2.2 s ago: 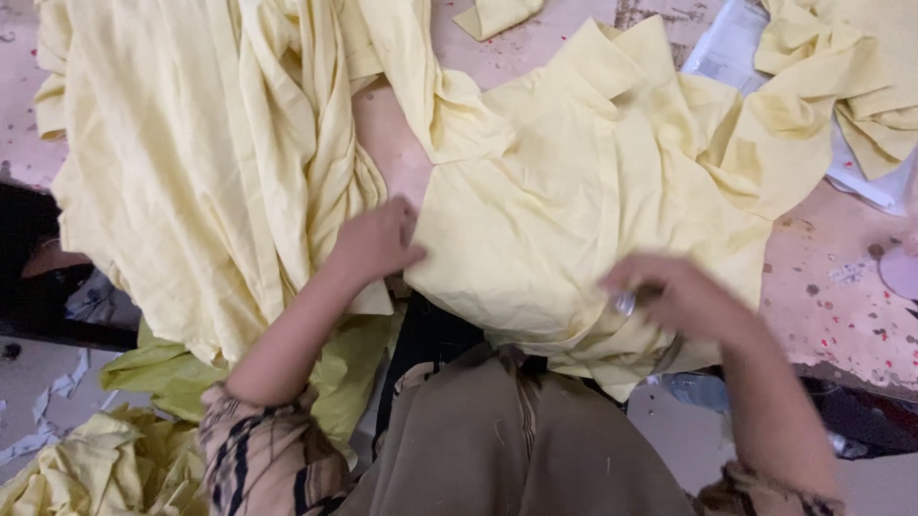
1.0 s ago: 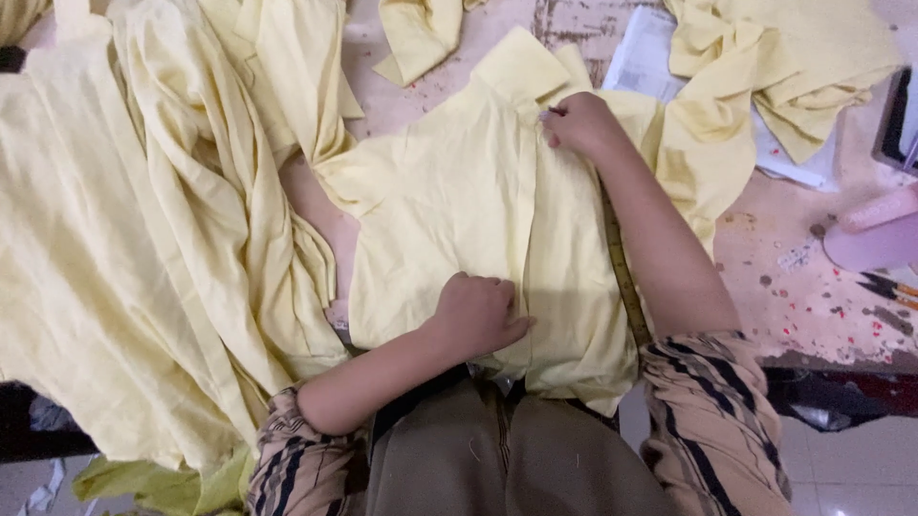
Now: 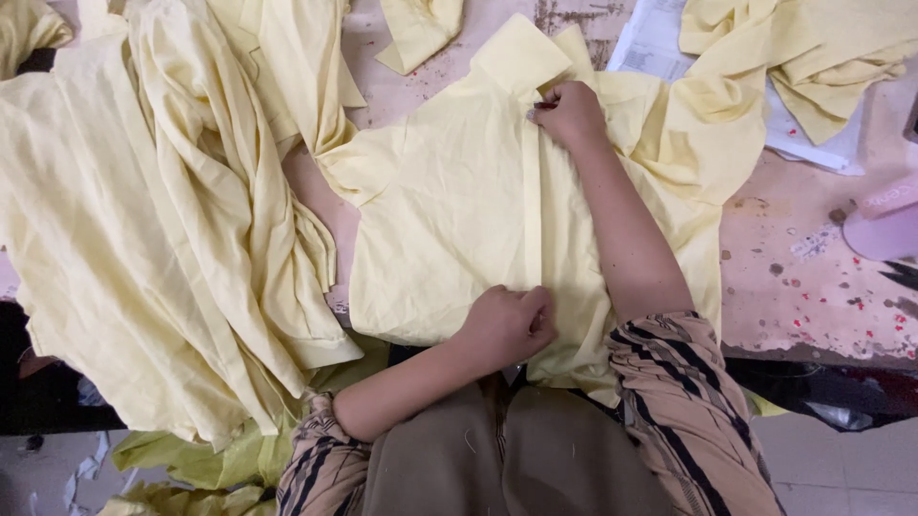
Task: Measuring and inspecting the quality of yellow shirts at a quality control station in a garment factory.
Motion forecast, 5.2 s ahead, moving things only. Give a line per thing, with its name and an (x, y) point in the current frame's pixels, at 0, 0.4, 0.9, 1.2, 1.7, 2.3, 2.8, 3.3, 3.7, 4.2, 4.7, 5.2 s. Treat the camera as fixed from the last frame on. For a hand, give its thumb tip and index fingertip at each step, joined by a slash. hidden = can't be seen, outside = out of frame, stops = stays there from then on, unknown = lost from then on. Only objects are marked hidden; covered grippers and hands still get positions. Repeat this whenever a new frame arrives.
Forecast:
yellow collared shirt: (531, 215) (529, 216) (530, 214) (530, 216) (517, 217) (523, 224) (521, 224) (536, 225) (528, 224) (533, 237) (520, 229) (520, 231)
multicolored measuring tape: (545, 103) (545, 105) (544, 105) (539, 107) (663, 251) (752, 209) (756, 328) (676, 318) (590, 308) (481, 207) (536, 141) (525, 112)
left hand: (538, 319)/(539, 314) (524, 311)/(526, 305) (544, 337)/(554, 308) (558, 314)/(550, 278) (538, 234)/(540, 190) (540, 233)/(541, 189) (522, 232)/(522, 190) (519, 233)/(519, 189) (443, 195)/(447, 180) (345, 204)/(341, 202) (333, 203)/(326, 192) (336, 206)/(325, 198)
right hand: (532, 115)/(549, 118) (531, 116)/(541, 114) (530, 117)/(540, 108) (529, 119)/(541, 104) (602, 88)/(599, 84) (729, 225)/(748, 201) (727, 325)/(738, 308) (710, 217)/(710, 213) (546, 166)/(544, 176) (479, 205)/(477, 181) (521, 150)/(518, 148) (517, 122)/(537, 133)

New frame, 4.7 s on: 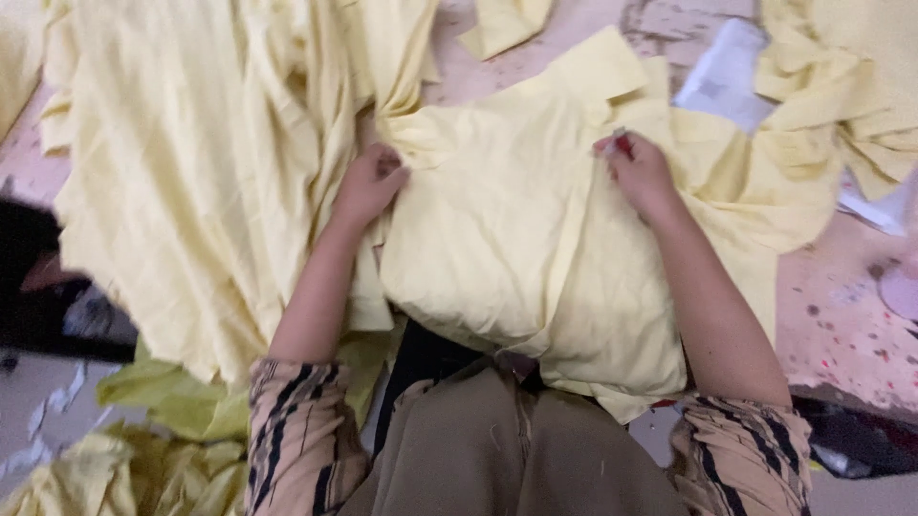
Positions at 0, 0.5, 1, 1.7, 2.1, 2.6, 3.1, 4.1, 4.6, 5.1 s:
multicolored measuring tape: (620, 143) (610, 114) (611, 120) (620, 309) (514, 273) (513, 273) (540, 199) (588, 215) (583, 212) (563, 238)
right hand: (603, 150)/(598, 148) (598, 123)/(619, 137) (594, 127)/(619, 128) (500, 172)/(502, 170) (423, 177)/(424, 172) (429, 182)/(432, 176) (576, 209)/(580, 196) (794, 257)/(803, 257) (791, 261)/(801, 254) (794, 314)/(795, 301)

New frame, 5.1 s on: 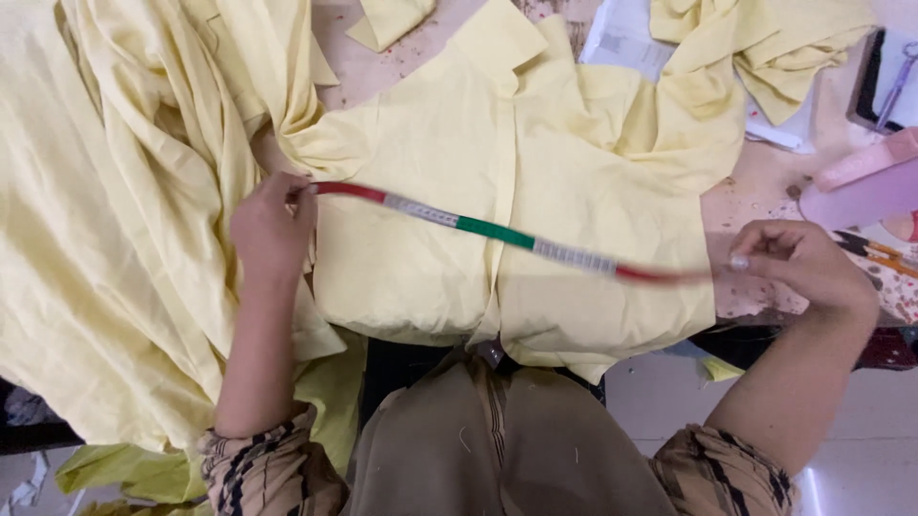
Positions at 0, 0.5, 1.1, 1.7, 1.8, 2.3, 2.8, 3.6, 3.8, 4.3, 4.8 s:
multicolored measuring tape: (495, 232) (567, 292) (560, 217) (517, 89) (523, 81) (554, 195) (571, 214) (574, 231) (575, 227) stops
left hand: (313, 198)/(310, 192) (491, 236)/(484, 212) (476, 305)/(472, 314) (491, 217)/(493, 198) (491, 212)/(493, 188) (518, 220)/(517, 176) (517, 236)/(514, 178) (511, 89)/(527, 82) (508, 81)/(505, 88) (496, 84)/(510, 70) (493, 81)/(509, 77)
right hand: (729, 259)/(728, 246) (513, 175)/(503, 187) (505, 100)/(512, 101) (497, 98)/(516, 92) (497, 96)/(517, 86) (505, 99)/(520, 101) (517, 110)/(524, 95) (539, 85)/(535, 85) (522, 95)/(521, 86) stops

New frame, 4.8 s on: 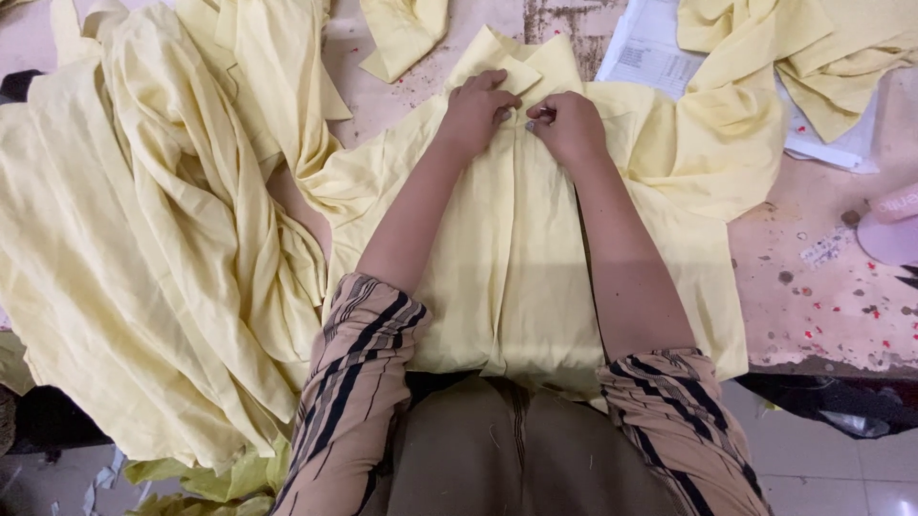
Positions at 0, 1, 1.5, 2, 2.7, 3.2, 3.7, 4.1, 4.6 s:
multicolored measuring tape: (587, 258) (530, 109) (535, 104) (537, 110) (535, 109) (541, 115) (778, 338) (767, 221) (582, 226)
left hand: (502, 111)/(519, 105) (498, 114)/(512, 120) (498, 151)/(506, 134) (487, 313)/(483, 313) (520, 301)/(491, 319) (508, 299)/(512, 193) (512, 304)/(518, 197) (508, 301)/(514, 204) (504, 297)/(508, 197)
right hand: (531, 125)/(529, 118) (541, 119)/(531, 116) (521, 123)/(532, 115) (521, 121)/(534, 117) (523, 122)/(534, 118) (524, 126)/(536, 120) (751, 164)/(764, 190) (732, 228)/(750, 214) (666, 257)/(678, 251)

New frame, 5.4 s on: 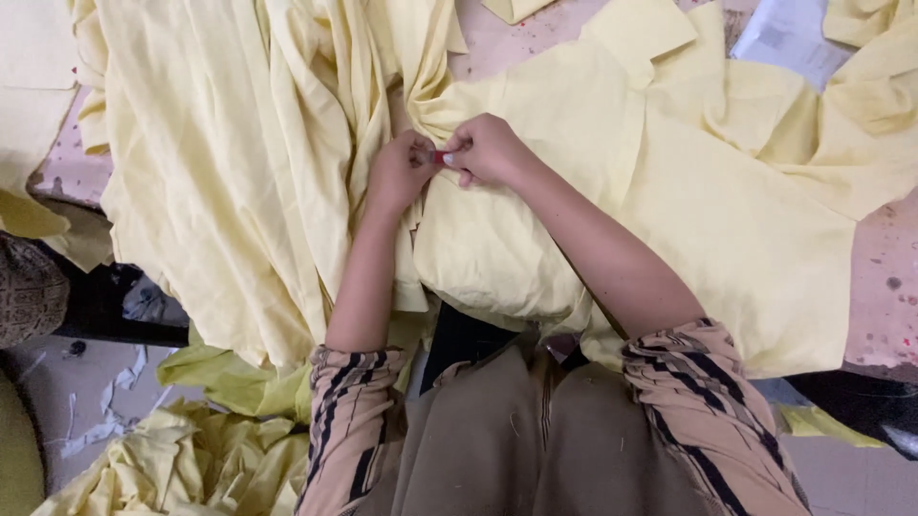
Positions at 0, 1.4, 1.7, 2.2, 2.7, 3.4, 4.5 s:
yellow collared shirt: (631, 201) (610, 202) (610, 202) (610, 202) (610, 202) (610, 202) (328, 52)
multicolored measuring tape: (442, 158) (634, 194) (637, 196) (633, 194) (626, 170) (816, 177) hidden
left hand: (436, 166)/(432, 149) (439, 162)/(434, 156) (440, 162)/(436, 156) (435, 162)/(433, 155) (430, 156)/(427, 150) (555, 206)/(546, 161) (444, 49)/(437, 3)
right hand: (449, 163)/(447, 153) (893, 239)/(901, 232) (897, 239)/(902, 232) (880, 231)/(895, 230) (864, 241)/(890, 240) (760, 179)/(766, 158) outside

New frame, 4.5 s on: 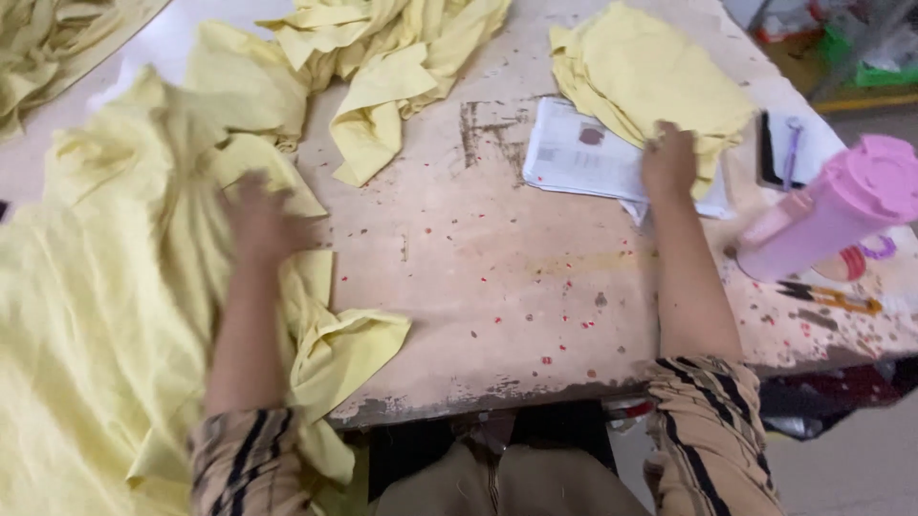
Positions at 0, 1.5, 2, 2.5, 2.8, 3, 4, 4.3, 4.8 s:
yellow collared shirt: (194, 244) (212, 283) stops
multicolored measuring tape: hidden (604, 223) (589, 281) (602, 388) (611, 349) (605, 308) (572, 398) (571, 345) (627, 371)
yellow collared shirt: (645, 89) (475, 169) (438, 210) (453, 274) (468, 266) (476, 169) (418, 312) (402, 301) (508, 312)
left hand: (301, 216)/(285, 185) (330, 232)/(331, 206) (357, 215)/(358, 190) (386, 236)/(368, 207) (414, 258)/(414, 225) (377, 212)/(357, 172) (349, 288)/(333, 294) (277, 238)/(286, 250) (361, 284)/(369, 267)
right hand: (654, 141)/(655, 121) (556, 60)/(539, 53) (513, 158)/(513, 155) (522, 348)/(500, 332) (525, 212)/(533, 195) (551, 141)/(581, 112) (474, 311)/(486, 283) (512, 200)/(507, 184) (578, 197)/(578, 215)

